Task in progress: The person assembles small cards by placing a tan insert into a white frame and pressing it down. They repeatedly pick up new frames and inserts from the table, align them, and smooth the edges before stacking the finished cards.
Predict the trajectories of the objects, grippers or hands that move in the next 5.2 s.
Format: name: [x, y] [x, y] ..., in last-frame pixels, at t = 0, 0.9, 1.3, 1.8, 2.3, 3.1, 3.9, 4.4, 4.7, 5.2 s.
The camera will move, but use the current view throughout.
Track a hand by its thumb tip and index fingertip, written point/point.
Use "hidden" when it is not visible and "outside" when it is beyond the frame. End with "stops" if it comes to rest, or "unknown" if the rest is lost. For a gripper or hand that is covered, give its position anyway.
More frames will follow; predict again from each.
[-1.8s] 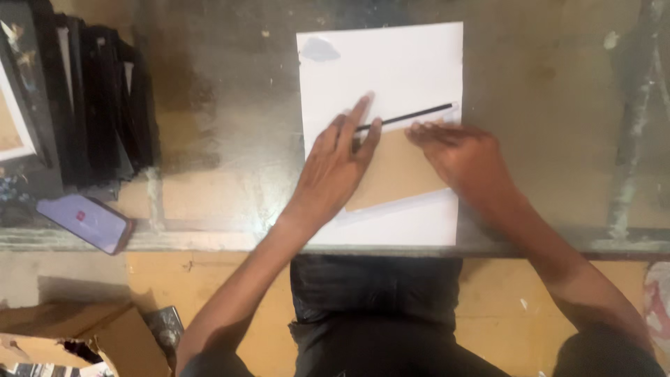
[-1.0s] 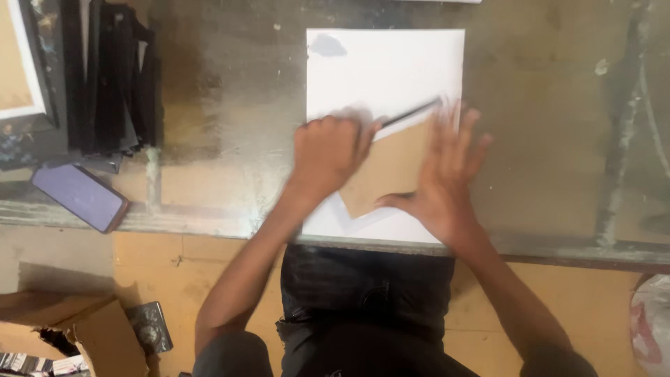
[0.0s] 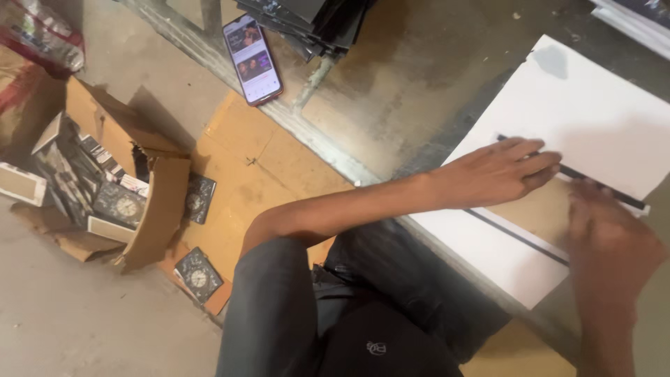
clock-print card with tan insert (first): [550, 207] [547, 199] [553, 196] [560, 208] [508, 204] [545, 207] [556, 211] [531, 216] [549, 214] [541, 207]
left hand: [517, 184]/[551, 170] [268, 85]/[241, 37] [268, 87]/[244, 42] [540, 234]/[549, 160] [556, 171]/[543, 167] [564, 127]/[570, 148] [584, 150]/[591, 137] [535, 189]/[581, 165] [543, 188]/[567, 180] [630, 119]/outside
right hand: [579, 202]/[579, 188] [557, 223]/[632, 189] [559, 225]/[639, 192] [561, 239]/[625, 209] [510, 220]/[646, 189] [633, 193]/[623, 192] [642, 198]/[660, 184] [580, 195]/[594, 191] [561, 207]/[587, 169] [557, 195]/[575, 179]

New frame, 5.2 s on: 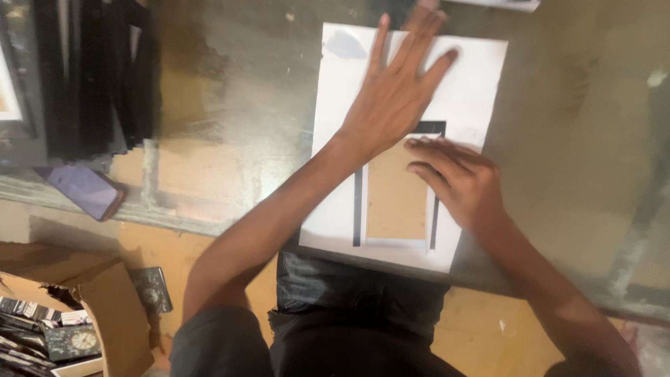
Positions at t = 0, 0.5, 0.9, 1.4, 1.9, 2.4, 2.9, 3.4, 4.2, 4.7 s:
clock-print card with tan insert (first): [400, 188] [384, 183] [382, 165] [469, 44] [475, 165] [447, 187] [451, 197] [439, 188] [431, 195] [422, 194]
left hand: [427, 67]/[457, 40] [470, 105]/[489, 83] [409, 89]/[398, 52] [373, 133]/[360, 70] [413, 192]/[425, 162] [402, 141]/[426, 157] [404, 139]/[427, 136] [421, 147]/[428, 152] [404, 163]/[408, 157] [396, 159]/[409, 137]
right hand: [411, 167]/[415, 146] [398, 163]/[475, 124] [380, 220]/[428, 126] [478, 169]/[578, 123] [521, 146]/[508, 122] [502, 146]/[487, 146] [529, 133]/[518, 157] [495, 141]/[489, 142] [484, 163]/[482, 149] [472, 158]/[469, 153]

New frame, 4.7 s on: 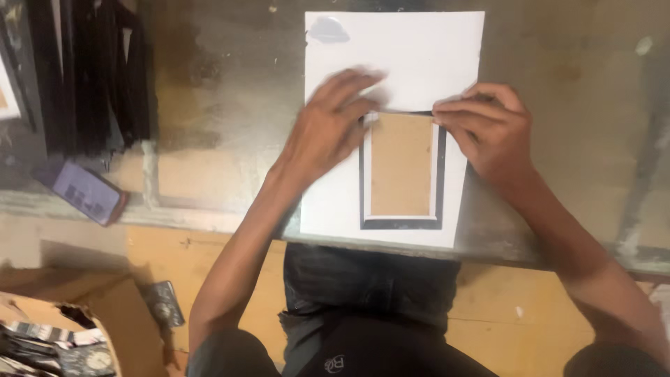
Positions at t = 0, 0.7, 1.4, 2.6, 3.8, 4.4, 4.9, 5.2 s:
clock-print card with tan insert (first): [402, 168] [400, 175] [388, 176] outside stops
clock-print card with tan insert (second): outside outside outside outside outside outside outside [410, 116]
left hand: [370, 127]/[380, 103] [372, 53]/[374, 30] [465, 74]/[487, 50] [92, 95]/[89, 25] outside outside outside outside
right hand: [443, 120]/[438, 115] [420, 169]/[418, 126] [407, 168]/[477, 102] [508, 162]/[545, 141] [501, 48]/[522, 4] [505, 44]/[525, 2] [454, 71]/outside [473, 123]/[513, 100]

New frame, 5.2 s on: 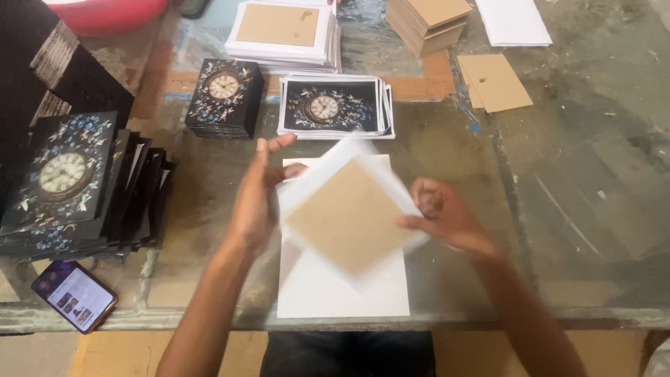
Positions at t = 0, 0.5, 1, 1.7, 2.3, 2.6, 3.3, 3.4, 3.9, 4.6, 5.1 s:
clock-print card with tan insert (second): [351, 213] [366, 283] [359, 275] [359, 247] [357, 252] [361, 248] [353, 248] [360, 247] [361, 241] [373, 259] [371, 251]
left hand: [271, 151]/[292, 143] [330, 280]/[362, 260] [330, 267]/[361, 246] [337, 237]/[348, 215] [337, 241]/[345, 227] [342, 239]/[345, 232] [326, 255]/[298, 217] [350, 243]/[336, 210] [339, 226]/[342, 243] [336, 248]/[361, 230] [341, 246]/[351, 224]
right hand: [396, 221]/[415, 207] [382, 260]/[366, 237] [379, 250]/[375, 229] [382, 224]/[373, 214] [358, 252]/[364, 232] [366, 259]/[379, 213] [366, 261]/[394, 212] [355, 269]/[373, 217] [380, 264]/[389, 234] [386, 244]/[380, 224] [391, 235]/[380, 221]

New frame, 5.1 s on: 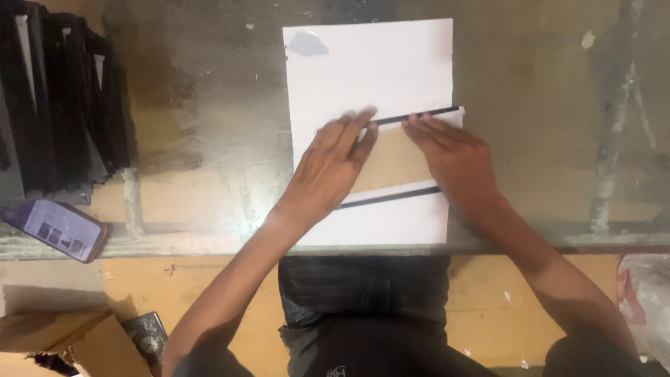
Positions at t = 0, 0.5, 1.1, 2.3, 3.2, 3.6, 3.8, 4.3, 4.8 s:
clock-print card with tan insert (second): [392, 159] [387, 161] [389, 160] [384, 201] [371, 178] [372, 180] [366, 180] [361, 187] [356, 183]
left hand: [353, 157]/[368, 127] [342, 163]/[368, 144] [355, 161]/[373, 136] [364, 183]/[378, 156] [339, 113]/[355, 120] [344, 121]/[347, 117] [336, 126]/[343, 114] [337, 155]/[355, 135] [364, 33]/[356, 7]
right hand: [423, 142]/[410, 122] [394, 169]/[398, 144] [402, 173]/[450, 111] [430, 147]/[444, 104] [412, 122]/[413, 133] [408, 133]/[400, 127] [406, 138]/[397, 117] [386, 192]/[383, 113] [371, 185]/[365, 138]

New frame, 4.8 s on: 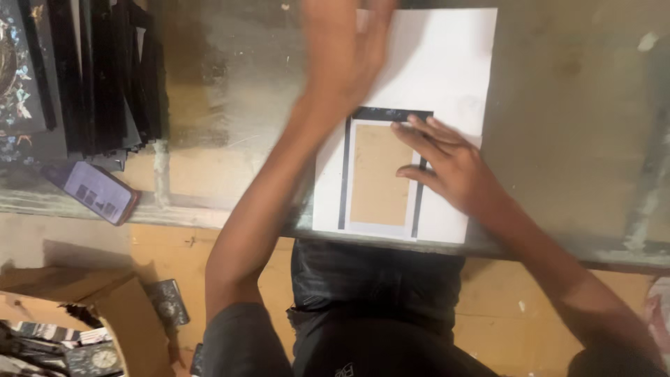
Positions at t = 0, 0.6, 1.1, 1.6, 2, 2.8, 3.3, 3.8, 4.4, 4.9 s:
clock-print card with tan insert (second): [384, 174] [378, 179] [386, 172] [471, 123] [427, 157] [423, 163] [394, 174] [394, 174] [385, 179] [381, 176]
left hand: [404, 26]/[399, 1] [477, 97]/[509, 71] [441, 108]/[418, 81] [397, 181]/[420, 125] [375, 125]/[417, 118] [388, 129]/[400, 117] [383, 143]/[391, 104] [384, 151]/[391, 147] [440, 111]/[470, 71] [477, 103]/[513, 71]
right hand: [399, 177]/[397, 129] [394, 177]/[476, 102] [385, 214]/[452, 134] [499, 126]/[538, 71] [512, 122]/[478, 117] [480, 126]/[475, 114] [434, 134]/[435, 125] [407, 189]/[401, 135] [399, 185]/[411, 163] [390, 178]/[449, 114]

